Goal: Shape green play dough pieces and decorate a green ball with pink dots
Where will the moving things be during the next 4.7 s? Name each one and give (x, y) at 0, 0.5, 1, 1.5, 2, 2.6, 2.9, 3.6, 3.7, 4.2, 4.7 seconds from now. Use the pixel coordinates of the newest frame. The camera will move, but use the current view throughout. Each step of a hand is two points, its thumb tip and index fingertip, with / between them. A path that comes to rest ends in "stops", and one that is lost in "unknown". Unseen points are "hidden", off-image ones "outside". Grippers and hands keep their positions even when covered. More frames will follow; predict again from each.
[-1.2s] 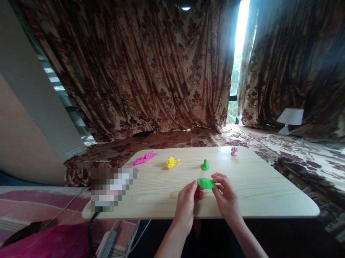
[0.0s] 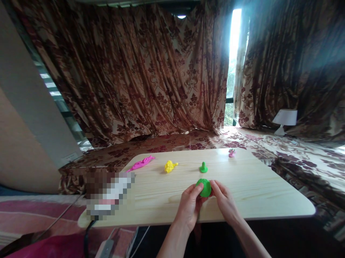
green play dough cap: (204, 188) (206, 193) (207, 193) (204, 191) (204, 204) (204, 206) (204, 206) (205, 202) (205, 202) (212, 185) (211, 190)
left hand: (202, 186)/(205, 185) (206, 189)/(207, 188) (205, 190)/(206, 187) (202, 188)/(203, 185) (186, 196)/(190, 193) (183, 196)/(187, 194) (183, 196)/(188, 195) (181, 198)/(186, 196) (180, 196)/(184, 193) (196, 181)/(209, 188) (198, 184)/(208, 186)
right hand: (211, 182)/(208, 191) (209, 184)/(208, 189) (215, 181)/(208, 186) (210, 183)/(207, 192) (212, 205)/(205, 198) (207, 208)/(208, 195) (200, 199)/(205, 190) (195, 200)/(204, 192) (200, 202)/(206, 192) (216, 183)/(216, 185) (211, 185)/(214, 190)

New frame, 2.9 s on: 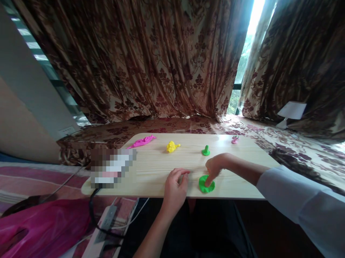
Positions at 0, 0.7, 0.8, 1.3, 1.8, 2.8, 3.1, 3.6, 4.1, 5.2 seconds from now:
green play dough cap: (206, 184) (207, 181) (207, 181) (221, 165) (221, 170) (209, 167) (210, 169) (212, 171) (209, 167) hidden
yellow play dough lump: (172, 147) (172, 147) (172, 147) (172, 147) (172, 147) (172, 147) (172, 147) (172, 147) (172, 147) (190, 160)
left hand: (187, 174)/(192, 173) (185, 175)/(190, 174) (184, 174)/(188, 172) (205, 160)/(219, 167) (209, 163)/(219, 166) (206, 165)/(211, 166) (206, 165)/(210, 166) (209, 167)/(212, 168) (201, 163)/(202, 163) (196, 163)/(194, 157)
right hand: (203, 178)/(208, 170) (197, 178)/(206, 173) (203, 181)/(209, 172) (224, 164)/(226, 165) (221, 165)/(223, 170) (216, 160)/(208, 165) (217, 161)/(209, 167) (216, 165)/(212, 171) (217, 164)/(212, 157) (202, 164)/(200, 162)

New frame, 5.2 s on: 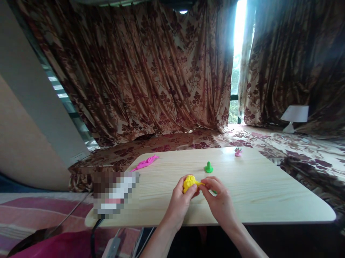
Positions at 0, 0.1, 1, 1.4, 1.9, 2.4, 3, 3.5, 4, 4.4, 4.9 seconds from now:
yellow play dough lump: (190, 183) (189, 183) (172, 172) stops
long pink play dough strip: (146, 163) (146, 163) (153, 158) (183, 162) (179, 186) (169, 174) (161, 164) stops
small pink play dough piece: hidden hidden hidden hidden hidden (207, 160) (202, 184) (201, 186) (201, 188) stops
left hand: (196, 186)/(195, 178) (195, 182)/(193, 175) (156, 158)/(155, 154) (183, 164)/(186, 157) (191, 163)/(195, 170) (172, 150)/(174, 149) (191, 176)/(196, 176) (200, 185)/(205, 187) (198, 187)/(206, 192) (197, 187)/(205, 195) (198, 190)/(204, 194)
right hand: (203, 186)/(201, 184) (201, 184)/(199, 181) (206, 197)/(199, 193) (193, 162)/(190, 154) (194, 165)/(190, 168) (209, 160)/(206, 160) (205, 184)/(201, 183) (204, 189)/(198, 185) (203, 190)/(200, 193) stops

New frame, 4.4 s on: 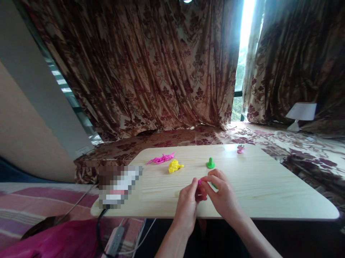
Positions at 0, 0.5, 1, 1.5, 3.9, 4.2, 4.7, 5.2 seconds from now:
small pink play dough piece: (200, 183) (202, 184) (200, 186) hidden hidden (203, 192) (207, 191) (211, 191)
left hand: (199, 181)/(206, 189) (200, 184)/(206, 188) (198, 183)/(205, 185) (201, 185)/(205, 182) (188, 178)/(199, 170) (201, 191)/(203, 184) (208, 189)/(211, 185) (208, 188)/(210, 187)
right hand: (204, 183)/(201, 184) (204, 184)/(200, 187) (204, 185)/(199, 184) (204, 178)/(196, 170) (182, 185)/(180, 171) (205, 176)/(199, 173) (212, 191)/(205, 185) (213, 192)/(209, 193)

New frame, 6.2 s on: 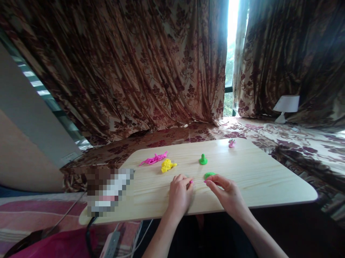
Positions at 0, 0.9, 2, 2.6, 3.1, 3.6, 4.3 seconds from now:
small pink play dough piece: (191, 182) (185, 171) (185, 171) (185, 171) (185, 171) (185, 171) hidden
left hand: (194, 184)/(197, 179) (198, 188)/(202, 188) (185, 181)/(197, 172) (188, 185)/(193, 177) (174, 180)/(188, 171) (178, 180)/(191, 174) (177, 177)/(176, 176)
right hand: (209, 181)/(207, 184) (203, 188)/(200, 189) (193, 195)/(185, 180) (191, 203)/(181, 188) (186, 211)/(179, 188) (187, 192)/(180, 180) (182, 168)/(182, 163)

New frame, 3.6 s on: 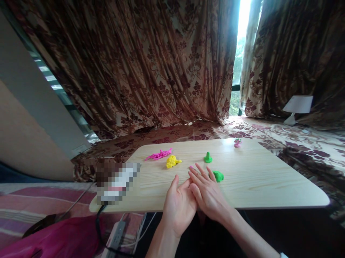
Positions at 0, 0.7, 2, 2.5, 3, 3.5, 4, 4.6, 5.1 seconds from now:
small pink play dough piece: (190, 167) hidden (192, 185) (191, 179) (190, 173) (190, 173) (190, 173) hidden hidden
left hand: (184, 176)/(197, 171) (182, 173)/(181, 172) (191, 184)/(190, 185) (194, 173)/(197, 173) (197, 182)/(203, 181) (192, 181)/(198, 180) (184, 177)/(201, 173) (178, 177)/(195, 171) (179, 178)/(195, 171)
right hand: (193, 188)/(186, 176) (187, 165)/(187, 160) (203, 181)/(201, 183) (209, 178)/(207, 183) (203, 183)/(199, 182) (206, 194)/(194, 177) (197, 197)/(191, 178) (193, 198)/(185, 182) (191, 200)/(183, 183)

